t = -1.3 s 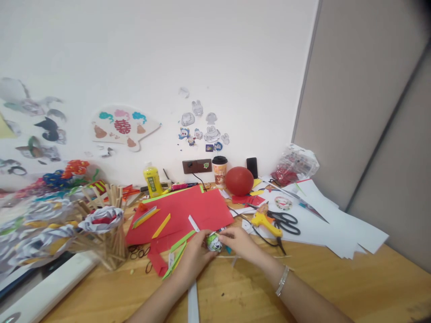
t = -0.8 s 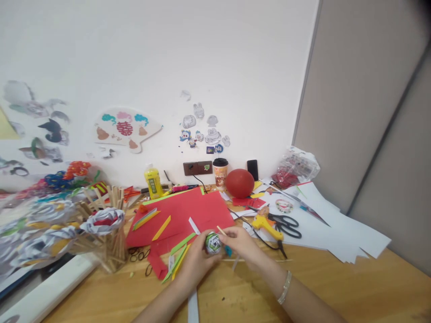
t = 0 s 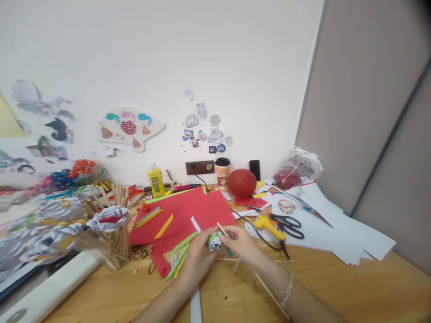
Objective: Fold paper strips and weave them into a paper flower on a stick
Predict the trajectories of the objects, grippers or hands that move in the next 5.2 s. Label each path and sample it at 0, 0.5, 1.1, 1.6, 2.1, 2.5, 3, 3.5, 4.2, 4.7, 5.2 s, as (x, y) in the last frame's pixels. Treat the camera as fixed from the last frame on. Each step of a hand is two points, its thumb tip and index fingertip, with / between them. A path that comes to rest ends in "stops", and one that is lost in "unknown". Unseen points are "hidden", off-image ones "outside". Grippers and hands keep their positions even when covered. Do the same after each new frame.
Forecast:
green and white paper flower: (214, 242) (216, 240) (214, 240) (215, 242) (217, 246) (218, 246) (219, 257) (216, 257) stops
wooden stick: (255, 274) (251, 247) (255, 238) (252, 237) (253, 234) (255, 234) (255, 239) (247, 232) (252, 235) (251, 238) (253, 238)
left hand: (215, 249)/(218, 230) (217, 250)/(215, 227) (217, 249)/(216, 232) (218, 252)/(219, 236) (223, 254)/(221, 237) (223, 254)/(221, 238) (219, 244)/(219, 244) (215, 243)/(215, 246) stops
right hand: (219, 236)/(215, 231) (224, 232)/(220, 234) (224, 234)/(221, 228) (222, 236)/(222, 238) (222, 240)/(220, 232) (223, 237)/(222, 234) (220, 241)/(223, 244) stops

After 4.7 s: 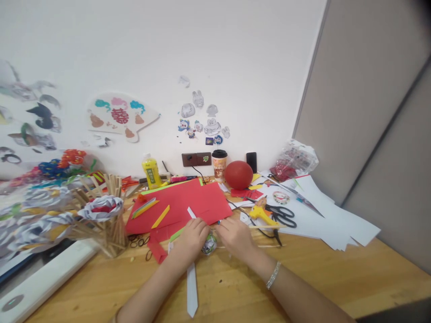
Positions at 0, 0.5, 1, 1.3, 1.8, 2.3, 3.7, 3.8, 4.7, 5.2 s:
green and white paper flower: (209, 243) (210, 246) (209, 239) (211, 234) (211, 232) (211, 232) (214, 230) (215, 230) (202, 227) (208, 234)
wooden stick: (245, 227) (247, 227) (253, 224) (258, 247) (258, 247) (258, 247) hidden hidden (248, 233) (240, 216)
left hand: (208, 232)/(211, 233) (208, 233)/(212, 236) (206, 232)/(209, 233) (203, 234)/(209, 227) (202, 236)/(209, 227) (201, 232)/(209, 224) (215, 242)/(215, 219) (215, 241)/(216, 220) (207, 232)/(206, 219) (215, 243)/(212, 225)
right hand: (217, 229)/(219, 233) (217, 231)/(220, 235) (227, 223)/(225, 225) (215, 223)/(210, 229) (217, 221)/(211, 231) (216, 222)/(210, 230) (221, 216)/(213, 231) (221, 216)/(213, 231) (241, 230)/(238, 233) (233, 210)/(227, 213)

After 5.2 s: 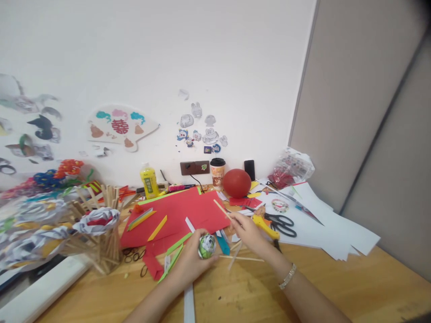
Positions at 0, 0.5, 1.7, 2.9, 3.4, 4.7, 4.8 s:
green and white paper flower: (207, 246) (213, 255) (209, 247) (208, 260) (208, 266) (210, 244) (210, 245)
wooden stick: (239, 226) (245, 212) (247, 231) (245, 241) (248, 242) (251, 244) (251, 244)
left hand: (214, 255)/(210, 236) (220, 271)/(222, 245) (212, 257)/(216, 234) (204, 251)/(207, 257) (205, 250)/(209, 258) (207, 237)/(210, 237) (207, 237)/(210, 239)
right hand: (231, 220)/(226, 223) (249, 205)/(250, 204) (217, 237)/(224, 238) (218, 244)/(218, 245) (218, 245)/(222, 249) (213, 236)/(209, 239) (213, 236)/(209, 239)

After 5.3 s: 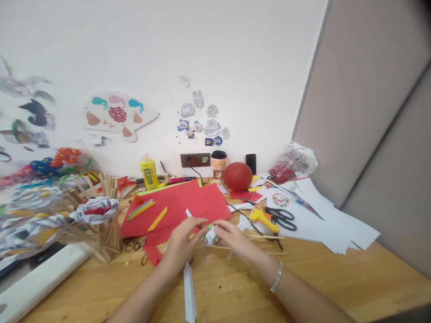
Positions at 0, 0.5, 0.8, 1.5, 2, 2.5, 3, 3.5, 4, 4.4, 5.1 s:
green and white paper flower: (211, 235) (211, 234) (212, 234) (211, 234) (210, 233) (210, 233) (214, 230) (209, 232) (202, 231) (208, 235) (213, 248)
wooden stick: (252, 237) (252, 237) (252, 237) (252, 237) (252, 237) (252, 237) (252, 237) (252, 237) (245, 232) (246, 227) (243, 231)
left hand: (205, 229)/(207, 226) (206, 234)/(210, 229) (206, 233)/(209, 230) (207, 234)/(211, 230) (207, 234)/(212, 227) (206, 235)/(212, 228) (210, 238)/(211, 219) (212, 239)/(209, 224) (205, 237)/(204, 226) (211, 245)/(209, 229) (212, 236)/(210, 239)
right hand: (214, 227)/(209, 228) (214, 227)/(209, 228) (214, 227)/(209, 228) (214, 227)/(209, 227) (214, 227)/(209, 227) (214, 227)/(209, 227) (218, 222)/(212, 228) (237, 218)/(234, 217) (226, 229)/(227, 230) (218, 231)/(219, 230) (216, 235)/(221, 238)

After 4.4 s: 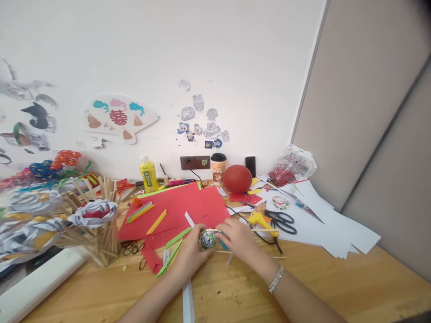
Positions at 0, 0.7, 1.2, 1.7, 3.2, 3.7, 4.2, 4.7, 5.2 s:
green and white paper flower: (207, 239) (212, 252) (210, 256) (209, 260) (209, 248) (211, 244) (212, 243) (208, 248) (213, 241)
wooden stick: (245, 231) (242, 235) (244, 235) (245, 238) (240, 253) (238, 267) stops
left hand: (210, 249)/(208, 233) (211, 240)/(209, 243) (207, 242)/(209, 248) (208, 244)/(209, 250) (205, 239)/(206, 241) (205, 239)/(209, 235) (203, 239)/(210, 232) (204, 238)/(208, 231) (206, 238)/(210, 236)
right hand: (217, 234)/(218, 233) (215, 239)/(221, 242) (217, 240)/(219, 240) (217, 240)/(223, 244) (217, 234)/(215, 236) (213, 232)/(206, 237) (213, 232)/(204, 232) (209, 238)/(203, 242) (214, 229)/(210, 238)

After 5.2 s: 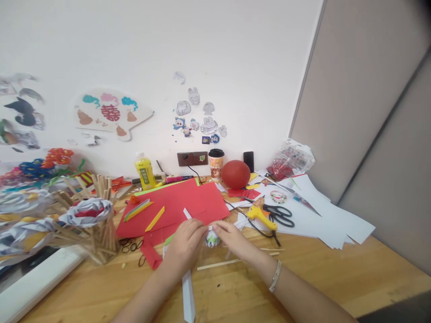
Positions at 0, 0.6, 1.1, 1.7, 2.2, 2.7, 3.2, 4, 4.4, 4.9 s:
green and white paper flower: (212, 237) (213, 233) (204, 229) (198, 228) (208, 236) (207, 241) (207, 241) (208, 249) (210, 251) (209, 252)
wooden stick: (238, 260) (238, 260) (238, 260) (239, 256) (242, 230) stops
left hand: (205, 234)/(209, 232) (210, 242)/(212, 227) (206, 235)/(205, 224) (201, 233)/(198, 225) (211, 244)/(207, 227) (209, 247)/(209, 223) (208, 245)/(207, 220) (206, 236)/(208, 241) (205, 237)/(206, 245) (201, 240)/(206, 246)
right hand: (213, 224)/(208, 234) (215, 222)/(208, 229) (216, 261)/(216, 250) (218, 262)/(219, 262) (216, 230)/(220, 232) (211, 233)/(215, 235) (212, 233)/(215, 232) (212, 234)/(216, 237) (213, 236)/(218, 239) (215, 238)/(219, 239)

